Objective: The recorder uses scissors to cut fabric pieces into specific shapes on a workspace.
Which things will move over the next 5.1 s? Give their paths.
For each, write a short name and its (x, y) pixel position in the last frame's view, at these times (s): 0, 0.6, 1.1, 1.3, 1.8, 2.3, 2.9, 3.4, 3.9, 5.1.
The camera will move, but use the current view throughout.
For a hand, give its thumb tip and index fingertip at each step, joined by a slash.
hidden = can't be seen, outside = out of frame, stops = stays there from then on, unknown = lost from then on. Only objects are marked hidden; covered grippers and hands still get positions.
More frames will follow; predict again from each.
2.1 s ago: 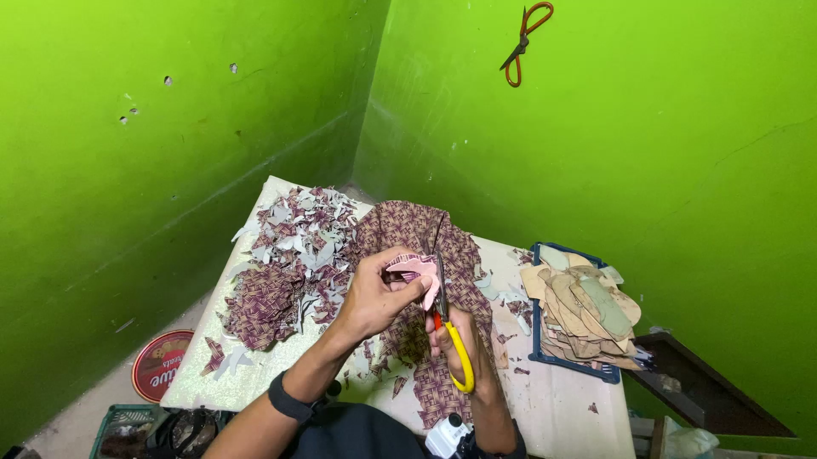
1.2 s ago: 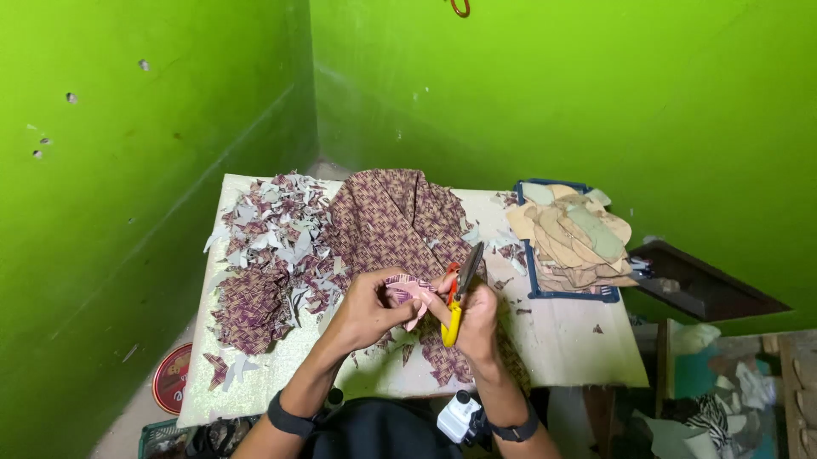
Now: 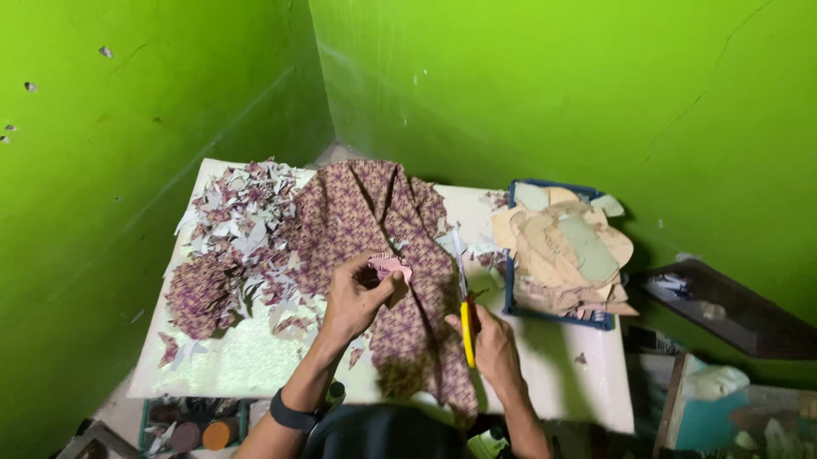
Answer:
scissors with yellow and red handles: (465, 303) (474, 324) (475, 320) (476, 321) (475, 319) (479, 320) (491, 326) (491, 328) (490, 326) (488, 322)
small pink template with patterned fabric piece: (392, 269) (437, 259) (444, 261) (445, 262) (446, 265) (449, 269) (449, 279) (448, 280) (449, 277) (462, 275)
left hand: (399, 273)/(396, 273) (442, 266)/(440, 263) (447, 267)/(446, 261) (448, 269)/(447, 264) (451, 271)/(448, 267) (453, 271)/(453, 268) (453, 282)/(450, 275) (455, 289)/(446, 275) (452, 275)/(439, 282) (462, 279)/(460, 269)
right hand: (449, 320)/(467, 317) (483, 351)/(460, 333) (482, 352)/(466, 334) (477, 350)/(468, 331) (483, 349)/(464, 330) (498, 354)/(460, 337) (514, 364)/(490, 347) (511, 367)/(486, 340) (492, 360)/(494, 341) (497, 358)/(480, 337)

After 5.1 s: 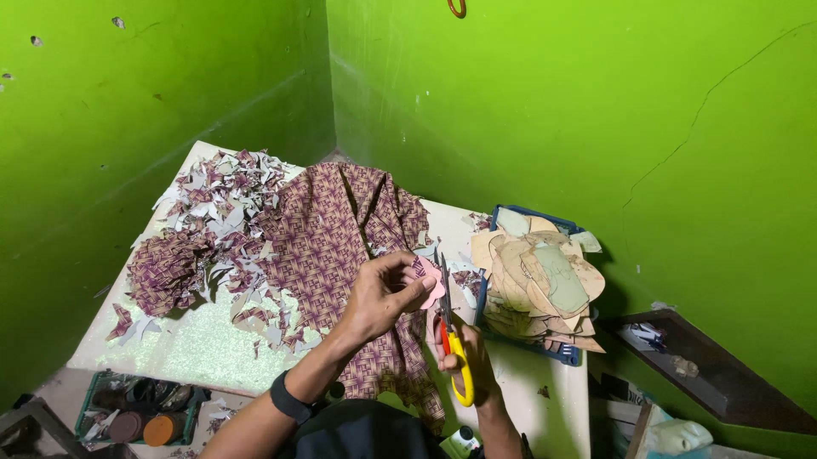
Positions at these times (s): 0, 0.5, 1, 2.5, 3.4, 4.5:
scissors with yellow and red handles: (449, 330) (457, 322) (447, 331) (446, 335) (456, 303) (351, 278)
small pink template with patterned fabric piece: (428, 279) (417, 276) (418, 284) (416, 289) (403, 298) (284, 300)
left hand: (427, 282)/(427, 273) (420, 282)/(418, 276) (417, 291)/(412, 278) (417, 297)/(412, 285) (400, 291)/(399, 278) (265, 303)/(271, 287)
right hand: (453, 364)/(441, 346) (450, 347)/(450, 337) (455, 365)/(441, 346) (452, 368)/(442, 348) (406, 325)/(421, 304) (306, 289)/(324, 277)

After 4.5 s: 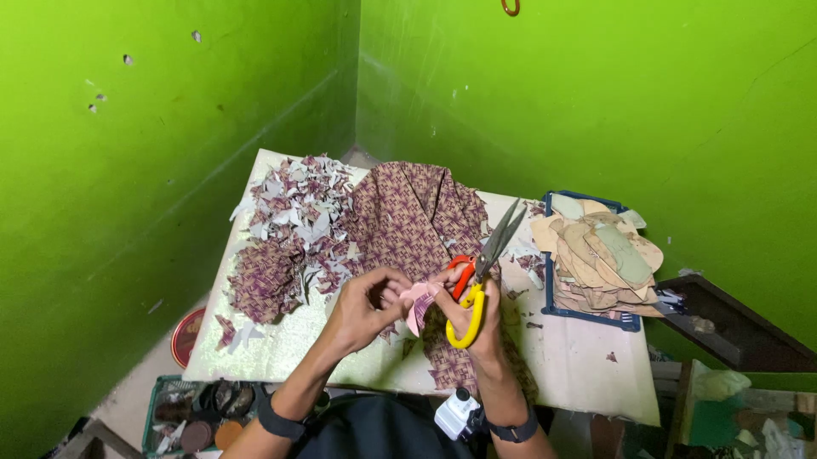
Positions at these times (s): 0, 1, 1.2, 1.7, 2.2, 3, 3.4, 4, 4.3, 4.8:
scissors with yellow and red handles: (479, 277) (451, 278) (454, 278) (458, 268) (466, 259) (427, 320) stops
small pink template with patterned fabric piece: (420, 301) (395, 304) (393, 301) (389, 292) (392, 280) (378, 241) (378, 241) (379, 239) (376, 240) (370, 238)
left hand: (408, 305)/(408, 290) (388, 321)/(401, 287) (386, 320)/(401, 284) (382, 313)/(400, 270) (383, 304)/(401, 257) (372, 266)/(386, 212) (370, 270)/(387, 212) (370, 267)/(391, 212) (367, 270)/(387, 212) (364, 267)/(380, 209)
right hand: (435, 290)/(452, 278) (410, 280)/(428, 275) (415, 275)/(431, 273) (416, 269)/(433, 263) (425, 264)/(440, 257) (418, 339)/(418, 318) (416, 340)/(420, 329) (411, 340)/(413, 328) (412, 342)/(415, 329) (419, 347)/(425, 345)

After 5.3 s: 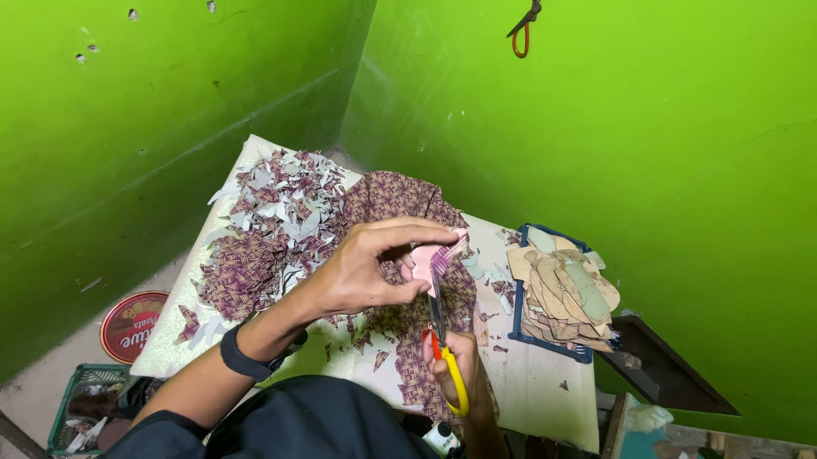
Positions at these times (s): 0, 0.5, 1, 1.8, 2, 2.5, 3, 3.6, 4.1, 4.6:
scissors with yellow and red handles: (442, 342) (443, 342) (443, 340) (503, 308) (492, 311) (492, 308) (493, 332) (472, 384) (461, 381) (460, 381)
small pink template with patterned fabric piece: (433, 261) (436, 269) (437, 273) (416, 314) (413, 315) (413, 318) (404, 318) (390, 309) (386, 330) (382, 343)
left hand: (420, 287)/(451, 236) (425, 297)/(457, 244) (427, 301)/(459, 251) (397, 340)/(440, 302) (396, 339)/(435, 305) (398, 344)/(445, 308) (380, 345)/(435, 305) (349, 319)/(423, 310) (347, 335)/(420, 334) (346, 352)/(418, 349)
right hand: (439, 366)/(430, 361) (440, 370)/(430, 363) (441, 368)/(428, 358) (456, 316)/(473, 308) (448, 311)/(466, 309) (449, 313)/(466, 311) (482, 352)/(475, 339) (479, 398)/(472, 403) (467, 399)/(462, 401) (473, 407)/(472, 410)

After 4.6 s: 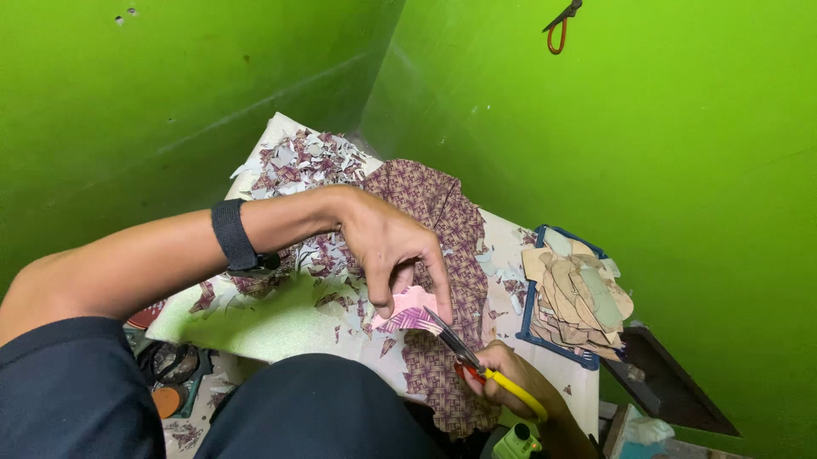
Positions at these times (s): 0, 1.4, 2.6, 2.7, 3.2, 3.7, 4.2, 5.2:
scissors with yellow and red handles: (476, 365) (473, 366) (526, 301) (518, 297) (516, 292) (506, 356) (501, 355) (491, 336)
small pink template with patterned fabric piece: (411, 312) (427, 328) (477, 290) (480, 294) (488, 286) (475, 284) (470, 288) (489, 290)
left hand: (376, 317)/(446, 322) (397, 332)/(466, 344) (473, 309)/(501, 267) (477, 309)/(507, 273) (480, 294)/(479, 282) (474, 283)/(469, 281) (468, 290)/(463, 287) (487, 295)/(484, 291)
right hand: (488, 390)/(486, 393) (494, 390)/(478, 394) (483, 313)/(496, 308) (470, 304)/(492, 301) (483, 299)/(504, 297) (500, 361)/(510, 364) (498, 364)/(509, 367) (493, 346)/(494, 350)

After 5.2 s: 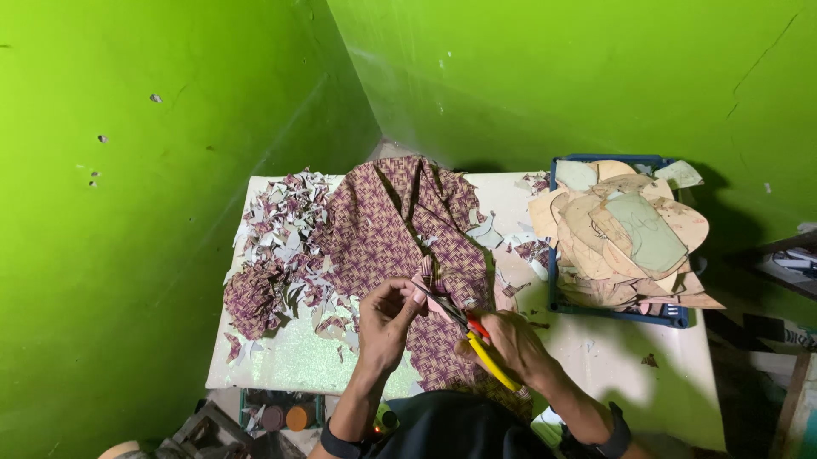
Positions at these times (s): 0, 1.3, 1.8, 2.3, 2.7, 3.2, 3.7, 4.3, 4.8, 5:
scissors with yellow and red handles: (467, 330) (475, 336) (477, 342) (477, 347) (475, 347) (501, 329) (521, 317) (527, 321) (468, 387) (468, 387)
small pink template with patterned fabric piece: (425, 288) (434, 297) (437, 299) (434, 298) (434, 301) (432, 300) (385, 315) (389, 352) (315, 440) (324, 415)
left hand: (422, 296)/(423, 291) (432, 293)/(431, 289) (434, 297)/(433, 295) (429, 301)/(430, 295) (430, 300)/(433, 294) (429, 302)/(430, 298) (388, 321)/(379, 318) (387, 359)/(385, 350) outside outside
right hand: (459, 346)/(488, 342) (452, 341)/(464, 328) (469, 353)/(478, 340) (465, 355)/(490, 347) (457, 342)/(475, 338) (484, 326)/(490, 327) (523, 341)/(538, 324) (500, 336)/(509, 322) (335, 442)/(328, 428) (323, 430)/(322, 425)

